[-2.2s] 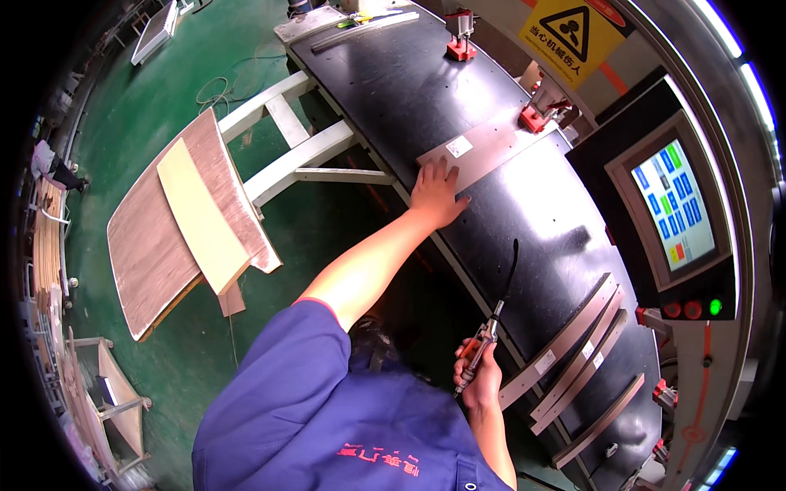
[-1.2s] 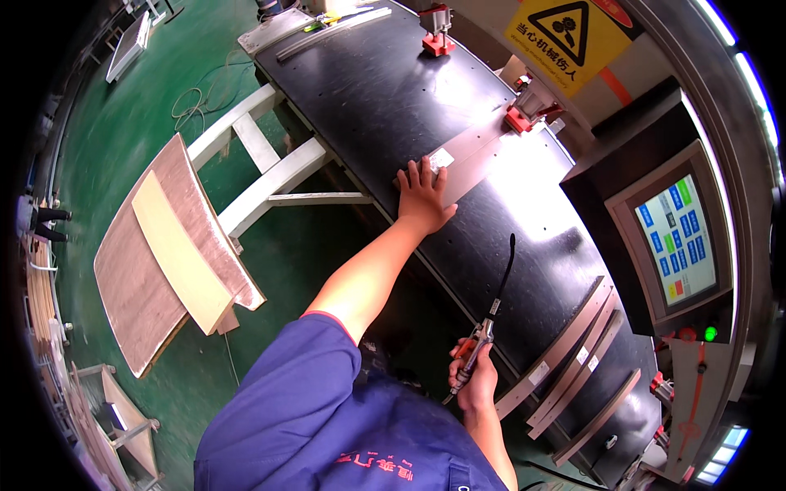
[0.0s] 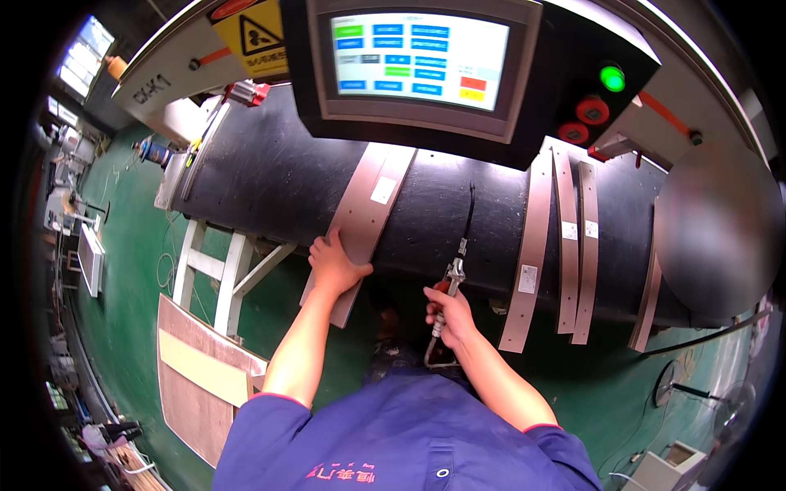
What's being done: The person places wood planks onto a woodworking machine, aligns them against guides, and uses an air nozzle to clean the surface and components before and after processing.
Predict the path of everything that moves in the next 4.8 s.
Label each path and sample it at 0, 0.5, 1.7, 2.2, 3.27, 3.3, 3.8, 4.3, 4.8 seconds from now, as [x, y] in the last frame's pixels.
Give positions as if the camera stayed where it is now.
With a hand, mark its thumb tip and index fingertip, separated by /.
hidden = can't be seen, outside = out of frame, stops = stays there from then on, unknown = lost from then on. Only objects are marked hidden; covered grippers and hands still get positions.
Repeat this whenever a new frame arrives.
pair of drilled wood planks: [365, 215] [407, 261] [466, 331] [467, 340] [471, 405] [473, 409] [479, 418] [485, 407] [485, 397]
air blow gun with black nozzle: [456, 270] [454, 260] [541, 318] [545, 322] [543, 362] [543, 362] [545, 360] [546, 354] [547, 348]
left hand: [366, 268]/[333, 229] [398, 338]/[365, 292] [408, 367]/[398, 329] [412, 372]/[400, 339] [422, 368]/[408, 345] [422, 368]/[408, 345] [422, 367]/[408, 344] [428, 371]/[409, 342] [422, 361]/[411, 339]
right hand: [426, 289]/[437, 290] [411, 274]/[427, 271] [451, 369]/[464, 343] [454, 376]/[465, 351] [480, 391]/[485, 376] [479, 391]/[484, 376] [472, 392]/[482, 374] [478, 390]/[484, 370] [485, 386]/[487, 365]

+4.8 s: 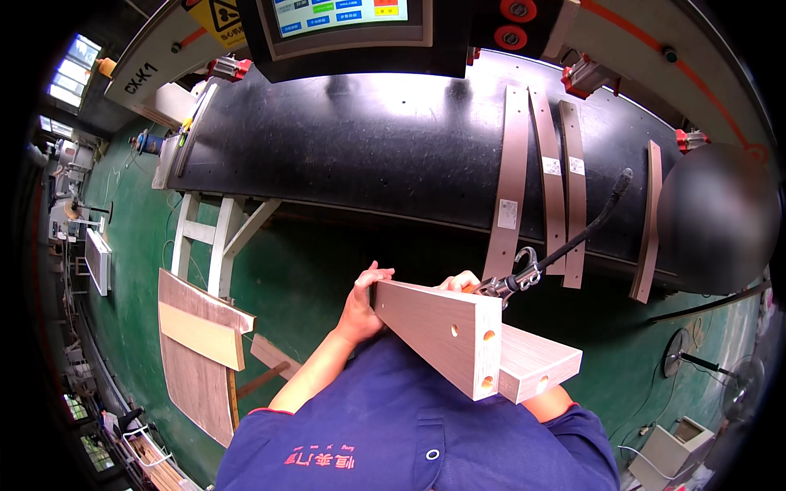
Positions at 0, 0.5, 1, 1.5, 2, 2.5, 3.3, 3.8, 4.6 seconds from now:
pair of drilled wood planks: [462, 339] [459, 336] [443, 249] [431, 231] [406, 209] [388, 189] [375, 159] stops
air blow gun with black nozzle: [524, 277] [523, 278] [514, 263] [495, 248] [467, 219] [444, 185] [407, 159] [409, 166] [411, 169]
left hand: [400, 304]/[382, 276] [397, 302]/[381, 276] [392, 297]/[359, 270] [400, 294]/[368, 270] [394, 280]/[354, 247] [370, 241]/[351, 207] [363, 198]/[346, 166] stops
right hand: [455, 320]/[458, 299] [452, 317]/[456, 298] [445, 291]/[462, 259] [434, 265]/[451, 246] [411, 241]/[424, 225] [421, 190]/[420, 194] [385, 181]/[389, 186] [388, 183]/[388, 191] [390, 185]/[384, 192]

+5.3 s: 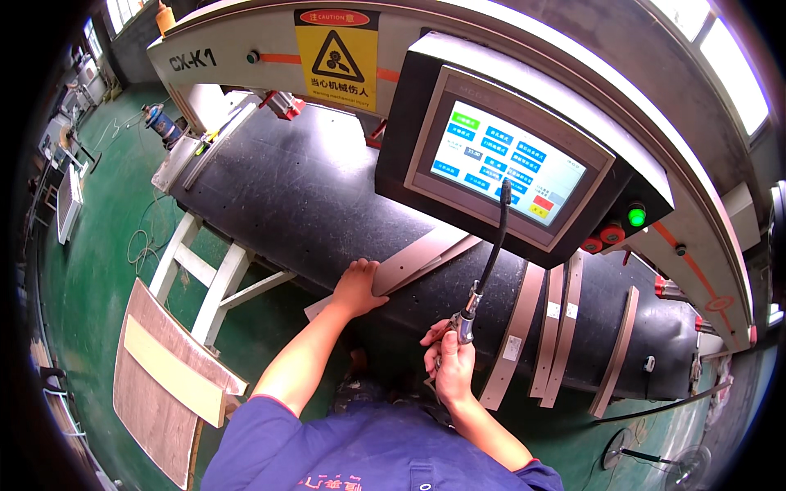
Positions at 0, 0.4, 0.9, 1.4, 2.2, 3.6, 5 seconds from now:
pair of drilled wood planks: [405, 264] [400, 263] [396, 262] [388, 265] [386, 260] [356, 213] [369, 212]
air blow gun with black nozzle: [468, 314] [471, 322] [476, 350] [453, 346] [478, 341] [427, 273] [373, 257]
left hand: [384, 298]/[376, 265] [387, 285]/[374, 257] [388, 275]/[376, 242] [410, 283]/[396, 249] [401, 279]/[395, 246] [398, 243]/[380, 212] [385, 223]/[380, 190]
right hand: [452, 330]/[433, 329] [454, 340]/[435, 336] [455, 369]/[443, 365] [441, 359]/[436, 370] [475, 350]/[461, 372] [421, 290]/[427, 310] [357, 269]/[366, 263]

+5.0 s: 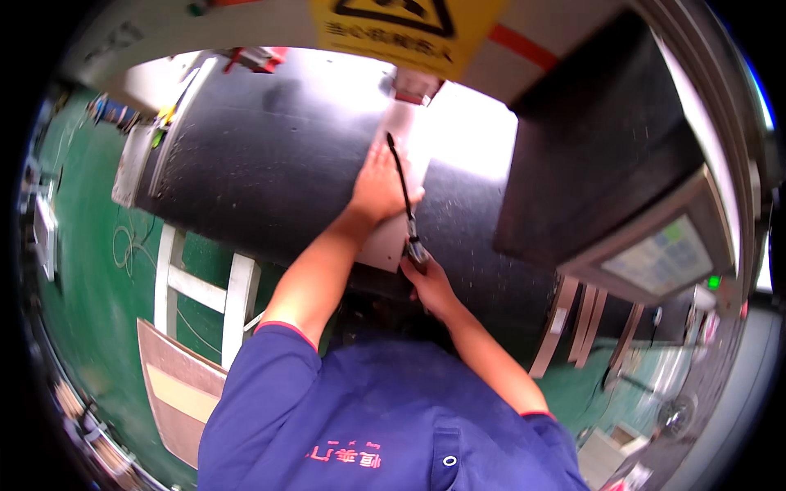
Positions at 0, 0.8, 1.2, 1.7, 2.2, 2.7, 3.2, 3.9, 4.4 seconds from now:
pair of drilled wood planks: [397, 178] [390, 180] [390, 174] [395, 161] [393, 162] [389, 164] [389, 165] [382, 178] [380, 180]
air blow gun with black nozzle: [414, 239] [412, 245] [421, 247] [443, 238] [448, 242] [449, 250] [449, 241] [445, 277] [440, 275]
left hand: [419, 191]/[407, 148] [416, 188]/[397, 145] [419, 185]/[402, 146] [425, 181]/[412, 144] [425, 179]/[410, 144] [419, 181]/[405, 143] [419, 181]/[405, 143] [413, 187]/[400, 156] [406, 201]/[394, 171]
right hand: [400, 261]/[404, 244] [397, 261]/[398, 249] [401, 260]/[405, 239] [422, 251]/[415, 254] [425, 256]/[420, 256] [428, 263]/[420, 266] [429, 254]/[427, 261] [426, 290]/[429, 289] [422, 290]/[425, 290]

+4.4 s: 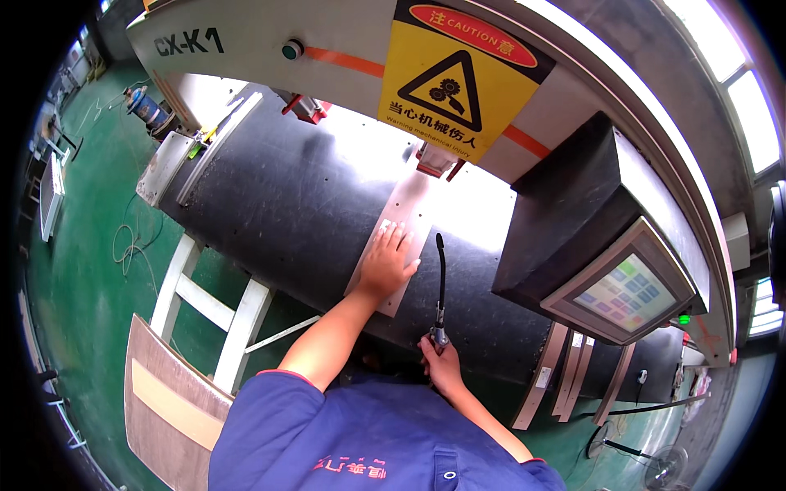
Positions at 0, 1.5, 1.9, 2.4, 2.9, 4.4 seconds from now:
pair of drilled wood planks: [395, 239] [397, 234] [412, 203] [414, 204] [410, 209] [379, 251]
air blow gun with black nozzle: [438, 329] [415, 285] [349, 197] [333, 185] [315, 180] [493, 363]
left hand: [416, 260]/[409, 232] [420, 261]/[410, 232] [421, 262]/[411, 233] [420, 262]/[413, 231] [419, 260]/[412, 233] [403, 251]/[397, 224]
right hand: [421, 341]/[423, 341] [403, 304]/[403, 309] [339, 219]/[345, 237] [321, 204]/[324, 221] [303, 196]/[310, 217] [477, 372]/[472, 367]

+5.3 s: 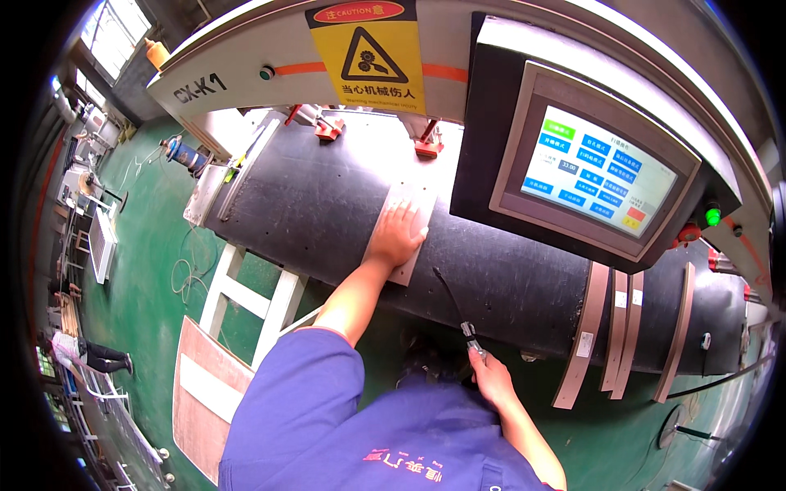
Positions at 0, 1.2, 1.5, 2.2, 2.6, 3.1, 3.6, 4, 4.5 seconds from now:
air blow gun with black nozzle: [470, 335] [485, 336] [487, 335] [469, 347] [466, 347] [462, 345] [503, 330] [498, 331] [497, 338]
right hand: [472, 349]/[473, 367] [488, 346]/[485, 372] [488, 346]/[484, 371] [472, 351]/[474, 374] [466, 354]/[470, 372] [462, 351]/[465, 369] [503, 334]/[494, 362] [500, 337]/[492, 365] [499, 341]/[489, 368]

